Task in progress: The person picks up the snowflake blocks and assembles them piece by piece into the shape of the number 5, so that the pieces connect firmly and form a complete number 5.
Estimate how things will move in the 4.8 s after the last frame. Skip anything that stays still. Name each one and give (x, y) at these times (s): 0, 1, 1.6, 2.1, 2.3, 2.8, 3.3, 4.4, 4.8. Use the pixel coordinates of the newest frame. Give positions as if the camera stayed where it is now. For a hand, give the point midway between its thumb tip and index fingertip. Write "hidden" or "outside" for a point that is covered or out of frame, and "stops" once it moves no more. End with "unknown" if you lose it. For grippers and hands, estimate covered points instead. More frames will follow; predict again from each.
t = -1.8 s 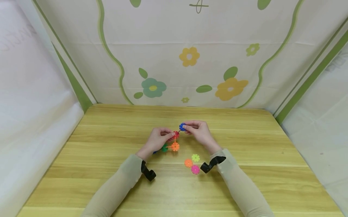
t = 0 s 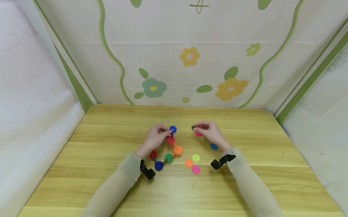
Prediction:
pink snowflake block: (198, 134) (197, 133) (185, 130) (182, 128) stops
right hand: (195, 128) (197, 134) (186, 131) (183, 129) (183, 129) (182, 129) (181, 131) (196, 126) (195, 128)

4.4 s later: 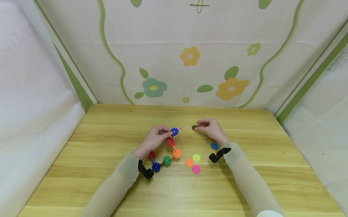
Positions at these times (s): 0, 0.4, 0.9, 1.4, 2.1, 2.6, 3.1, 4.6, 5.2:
dark blue snowflake block: (175, 131) (175, 131) (175, 132) (175, 132) (174, 131) (174, 131) (175, 132) (166, 137) (167, 137)
pink snowflake block: (181, 128) (181, 128) (181, 129) (181, 129) (180, 129) (179, 128) (178, 128) (170, 131) (170, 131)
brown snowflake block: (195, 127) (195, 127) (193, 125) (188, 124) (184, 126) (183, 125) (182, 124) (173, 127) (173, 126)
right hand: (196, 126) (195, 127) (194, 124) (190, 123) (186, 125) (185, 125) (184, 123) (186, 140) (189, 164)

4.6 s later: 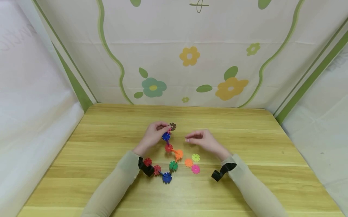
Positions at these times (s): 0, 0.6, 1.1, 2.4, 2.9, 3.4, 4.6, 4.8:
orange snowflake block: (189, 163) (188, 163) (189, 162) (181, 127) stops
right hand: (186, 140) (189, 164) (189, 163) (182, 128) stops

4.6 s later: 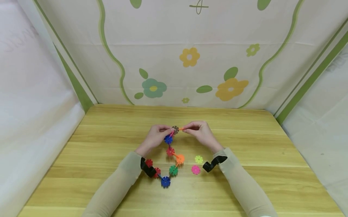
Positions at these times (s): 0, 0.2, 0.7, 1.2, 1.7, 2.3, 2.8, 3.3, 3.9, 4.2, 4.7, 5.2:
multicolored snowflake block chain: (180, 159) (180, 159) (180, 159) (180, 159) (180, 160) (180, 160) (180, 158) (179, 155) (184, 149) (184, 151) (184, 153) (184, 155)
brown snowflake block: (176, 130) (175, 130) (176, 129) (175, 129) (176, 131) (177, 130) (176, 128) (173, 125) (172, 123) (172, 125) (173, 127) (174, 128)
orange snowflake block: (182, 128) (182, 129) (182, 128) (183, 128) (182, 129) (183, 128) (182, 127) (179, 124) (177, 120) (177, 122) (178, 124) (179, 125)
yellow snowflake block: (199, 160) (199, 160) (199, 160) (199, 160) (199, 160) (199, 160) (199, 160) (199, 160) (199, 159) (199, 154) (191, 127) (186, 123)
right hand: (183, 130) (183, 130) (183, 129) (185, 129) (184, 130) (184, 130) (189, 134) (197, 157) (197, 162) (198, 154) (193, 126) (189, 122)

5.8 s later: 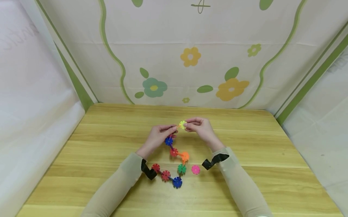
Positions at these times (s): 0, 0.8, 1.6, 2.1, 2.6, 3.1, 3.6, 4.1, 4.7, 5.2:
yellow snowflake block: (183, 125) (183, 126) (183, 126) (183, 126) (183, 126) (182, 124) (176, 121) (176, 121) (177, 121) (179, 122)
pink snowflake block: (196, 170) (196, 170) (196, 170) (196, 170) (196, 170) (196, 170) (196, 170) (196, 170) (193, 128) (188, 121)
right hand: (185, 124) (185, 125) (185, 125) (185, 125) (184, 125) (186, 125) (193, 160) (195, 171) (194, 129) (189, 122)

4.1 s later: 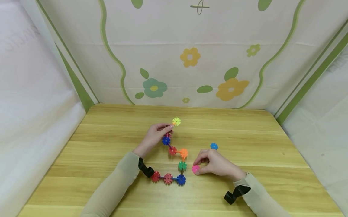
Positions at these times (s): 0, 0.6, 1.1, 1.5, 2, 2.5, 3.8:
dark blue snowflake block: (166, 140) (167, 140) (168, 141) (169, 142) (165, 144) (165, 145) (166, 148)
pink snowflake block: (196, 169) (192, 128) (188, 121) (187, 121) (186, 123) (186, 125) (183, 127)
right hand: (195, 171) (194, 129) (189, 122) (188, 122) (187, 124) (186, 126) (184, 128)

